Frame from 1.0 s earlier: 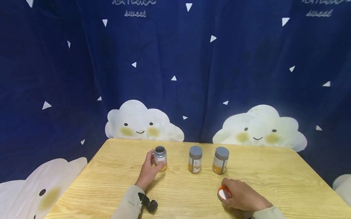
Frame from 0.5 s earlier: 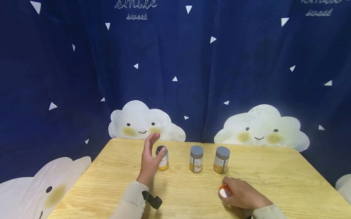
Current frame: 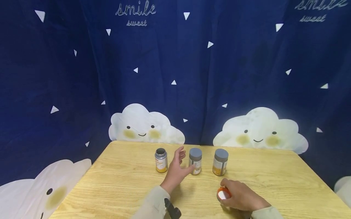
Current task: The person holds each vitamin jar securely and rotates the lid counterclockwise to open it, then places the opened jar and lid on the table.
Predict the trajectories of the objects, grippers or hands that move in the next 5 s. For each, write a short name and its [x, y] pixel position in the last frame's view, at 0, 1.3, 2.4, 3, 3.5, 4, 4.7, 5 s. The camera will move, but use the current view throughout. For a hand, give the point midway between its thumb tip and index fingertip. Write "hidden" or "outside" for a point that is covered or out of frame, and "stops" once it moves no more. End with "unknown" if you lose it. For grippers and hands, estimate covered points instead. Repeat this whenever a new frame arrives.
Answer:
gray vitamin jar with white and orange label: [195, 163] [191, 171] [188, 187] [192, 193] stops
gray lid with orange and white inside: [195, 153] [191, 160] [195, 178] [202, 186] [202, 186] [201, 185] [200, 187] [201, 189]
left hand: [191, 155] [194, 167] [192, 184] [198, 192] stops
right hand: [222, 194] [218, 191] [213, 190] [200, 181] [200, 186] [198, 185] [195, 186] [197, 190]

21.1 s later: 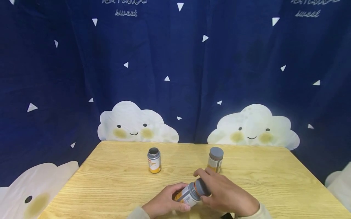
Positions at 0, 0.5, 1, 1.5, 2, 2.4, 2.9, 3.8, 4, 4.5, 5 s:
gray vitamin jar with white and orange label: [188, 195] [185, 180] [184, 164] [186, 161] stops
gray lid with orange and white inside: [202, 187] [204, 187] [190, 194] [185, 194] stops
left hand: [192, 196] [188, 180] [187, 163] [188, 161] [189, 161] [188, 160] [187, 157] [190, 144] [198, 147] [214, 149] [218, 153]
right hand: [199, 187] [204, 190] [192, 198] [188, 198] [187, 197] [189, 200] [189, 200] [199, 188] [205, 186] [216, 182] [218, 180]

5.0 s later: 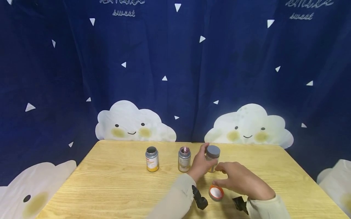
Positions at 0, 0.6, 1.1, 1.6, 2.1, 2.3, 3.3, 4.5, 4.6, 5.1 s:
gray vitamin jar with gray lid: [212, 158] [213, 158] [214, 158] [212, 164] [202, 186] [198, 198] [194, 207] [192, 209] stops
left hand: [214, 151] [216, 160] [217, 159] [217, 166] [207, 189] [203, 200] [196, 211] [195, 215] stops
right hand: [214, 178] [214, 177] [215, 176] [220, 164] [205, 180] [202, 192] [196, 207] [191, 211] stops

